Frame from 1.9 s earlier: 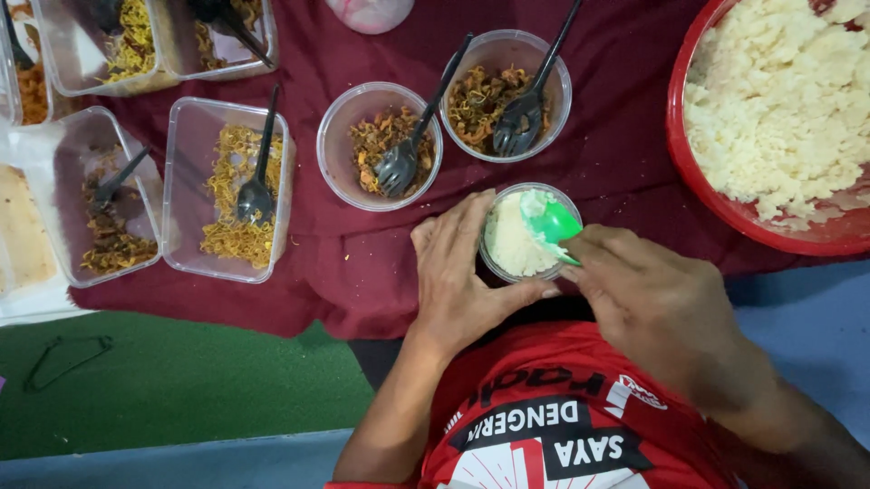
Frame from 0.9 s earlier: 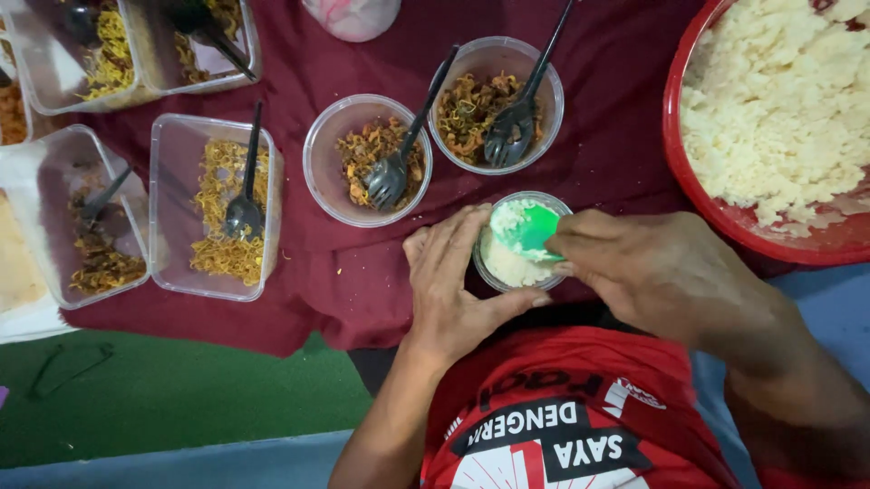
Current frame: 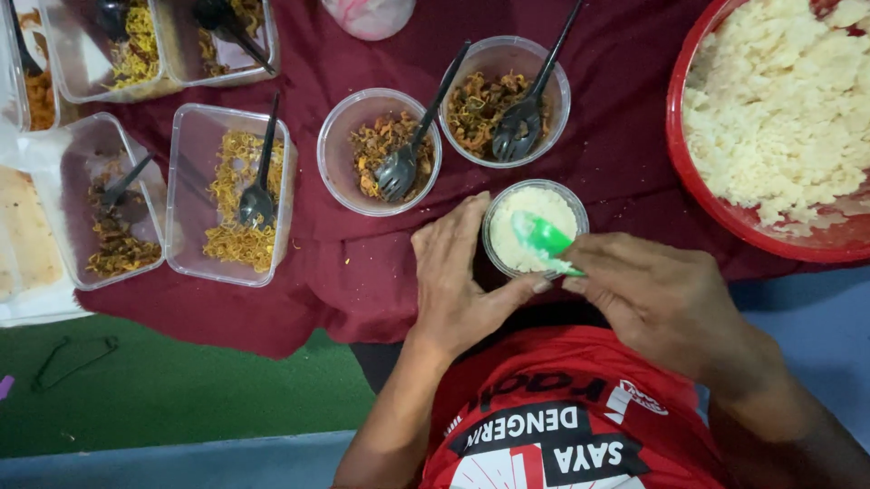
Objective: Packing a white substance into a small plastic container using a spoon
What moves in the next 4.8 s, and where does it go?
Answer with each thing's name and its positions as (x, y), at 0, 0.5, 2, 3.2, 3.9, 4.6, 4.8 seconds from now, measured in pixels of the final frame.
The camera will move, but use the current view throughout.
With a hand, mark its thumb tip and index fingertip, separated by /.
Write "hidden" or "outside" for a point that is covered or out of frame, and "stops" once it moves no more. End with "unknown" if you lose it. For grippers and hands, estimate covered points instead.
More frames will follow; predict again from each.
green plastic spoon: (546, 238) (547, 221) (570, 227) (538, 224) (573, 238) (537, 245) (538, 243)
left hand: (545, 281)/(487, 200) (550, 281)/(489, 202) (556, 299)/(488, 200) (549, 295)/(497, 205) (550, 301)/(490, 199) (544, 306)/(492, 201) (542, 302)/(494, 200)
right hand: (571, 286)/(563, 259) (569, 272)/(555, 237) (589, 263)/(586, 240) (581, 261)/(552, 238) (591, 275)/(585, 247) (592, 300)/(545, 267) (589, 300)/(545, 269)

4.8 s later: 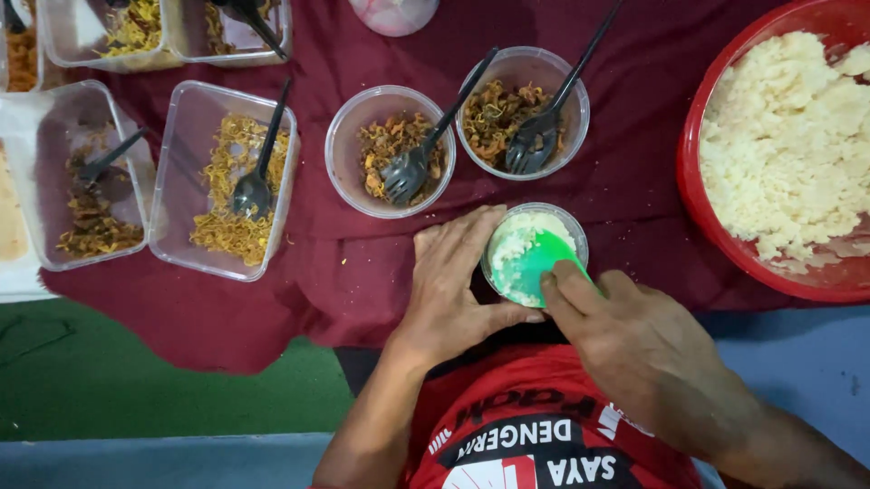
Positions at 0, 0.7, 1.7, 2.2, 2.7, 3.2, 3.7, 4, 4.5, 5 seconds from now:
green plastic spoon: (542, 259) (543, 253) (554, 246) (550, 244) (546, 245) (547, 255) (576, 245) (562, 238) (554, 237) (551, 237)
left hand: (543, 320)/(503, 212) (546, 317)/(504, 215) (553, 312)/(506, 214) (551, 314)/(509, 215) (548, 313)/(505, 217) (543, 302)/(497, 209) (552, 301)/(504, 210) stops
right hand: (589, 321)/(548, 286) (568, 297)/(550, 276) (582, 302)/(561, 269) (585, 304)/(561, 278) (577, 285)/(550, 267) (568, 299)/(562, 280) (593, 292)/(589, 269) (590, 293)/(569, 258) (597, 289)/(562, 260) (584, 276)/(566, 253)

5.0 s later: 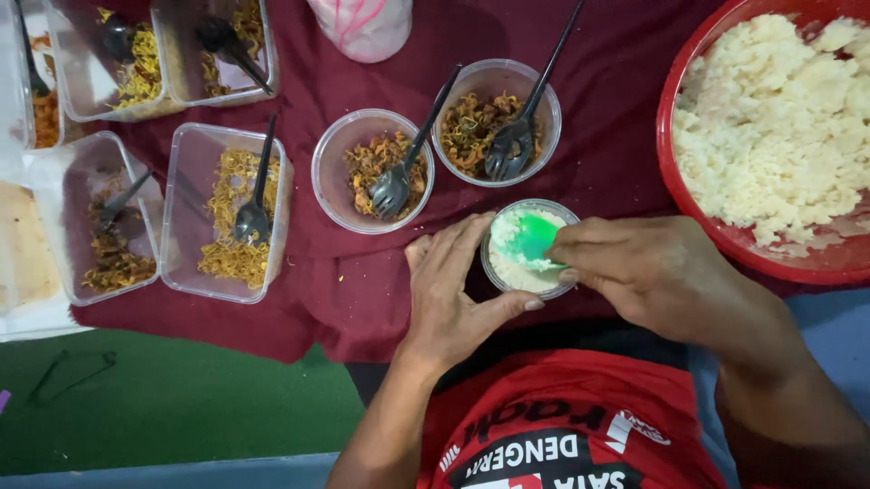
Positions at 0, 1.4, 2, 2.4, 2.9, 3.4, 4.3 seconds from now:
green plastic spoon: (534, 238) (549, 243) (544, 243) (545, 241) (535, 245) (589, 228) (547, 237)
right hand: (570, 274)/(549, 253) (573, 301)/(558, 264) (583, 295)/(556, 280) (588, 282)/(557, 266) (561, 285)/(559, 265) (611, 271)/(614, 250) (568, 289)/(554, 260)

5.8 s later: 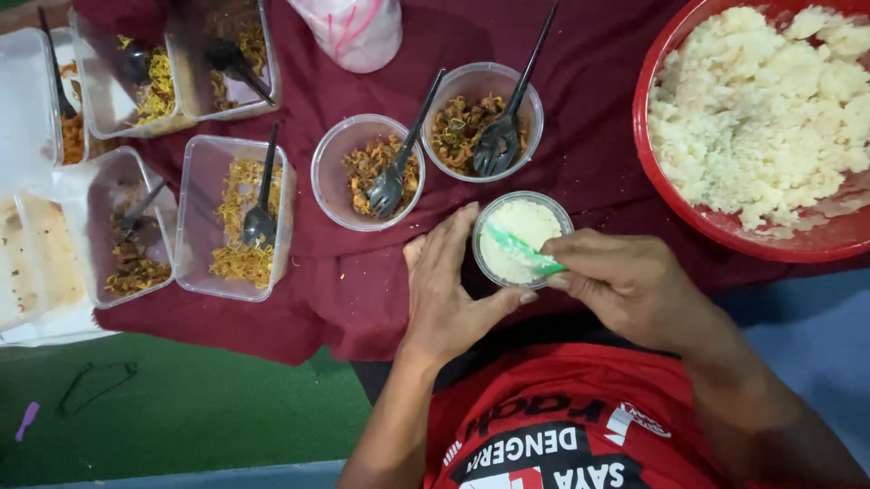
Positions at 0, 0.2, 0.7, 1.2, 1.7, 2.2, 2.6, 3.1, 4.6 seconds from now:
green plastic spoon: (521, 250) (512, 264) (544, 226) (532, 228) (527, 224) (525, 228) (562, 223) (532, 232) (529, 237)
left hand: (532, 297)/(474, 209) (511, 287)/(466, 209) (536, 301)/(471, 207) (531, 280)/(485, 207) (530, 280)/(483, 207) (528, 282)/(480, 208) (538, 299)/(472, 206) stops
right hand: (552, 283)/(547, 264) (549, 290)/(529, 276) (575, 266)/(563, 246) (569, 285)/(552, 265) (574, 261)/(545, 246) (556, 260)/(549, 240) (583, 260)/(580, 241) (572, 288)/(547, 259) (551, 273)/(550, 249)

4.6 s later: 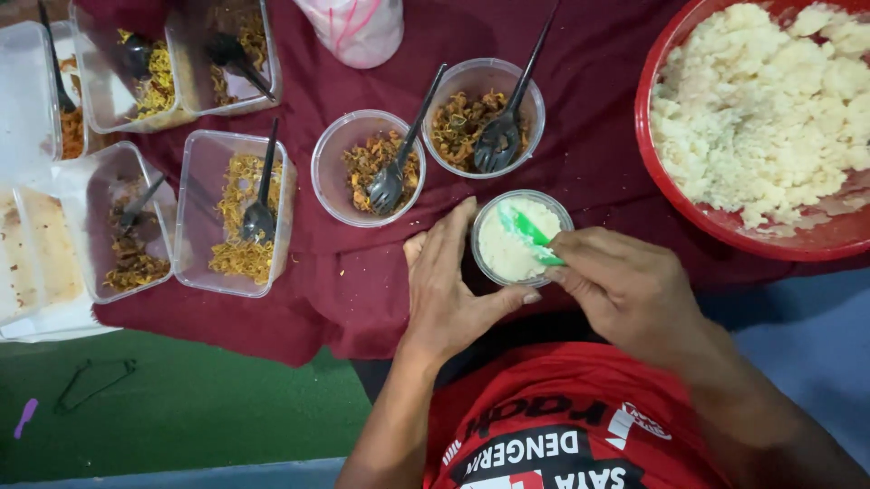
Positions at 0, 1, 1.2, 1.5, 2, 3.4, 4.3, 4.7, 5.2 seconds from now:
right hand: (552, 269)/(551, 245) (556, 269)/(545, 244) (572, 281)/(551, 259) (569, 262)/(556, 259) (564, 257)/(548, 236) (558, 268)/(552, 262) (552, 254)/(540, 233) (552, 281)/(543, 263) (548, 279)/(550, 262)

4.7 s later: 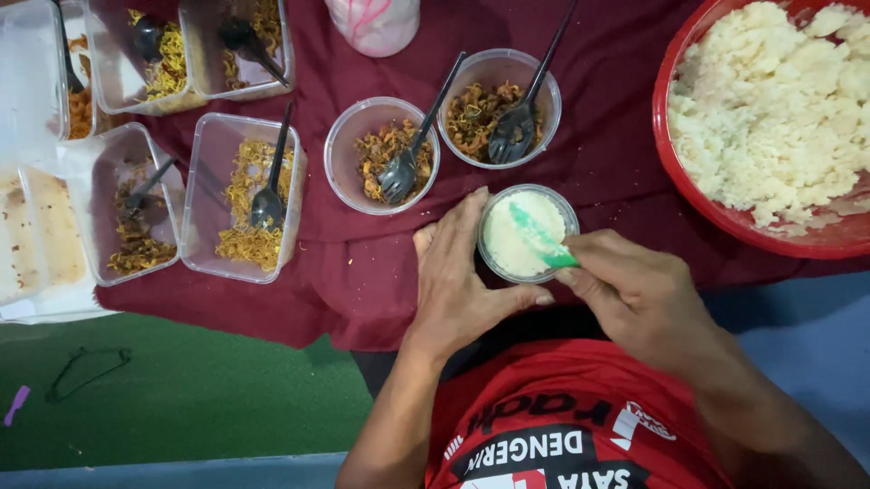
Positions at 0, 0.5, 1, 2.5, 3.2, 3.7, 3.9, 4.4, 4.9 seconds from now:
green plastic spoon: (538, 236) (547, 229) (537, 221) (550, 225) (543, 218) (537, 215) (535, 216) (531, 213) (582, 211)
left hand: (551, 303)/(482, 195) (536, 279)/(485, 194) (549, 283)/(489, 197) (548, 293)/(485, 195) (544, 281)/(489, 198) (544, 279)/(493, 196) (543, 280)/(492, 196) (543, 282)/(489, 199) (549, 290)/(485, 194)
right hand: (564, 274)/(556, 256) (560, 271)/(563, 255) (569, 273)/(553, 251) (571, 270)/(570, 250) (563, 264)/(562, 255) (572, 256)/(571, 256) (567, 258)/(563, 252) (557, 249)/(551, 241) (604, 255)/(606, 234)

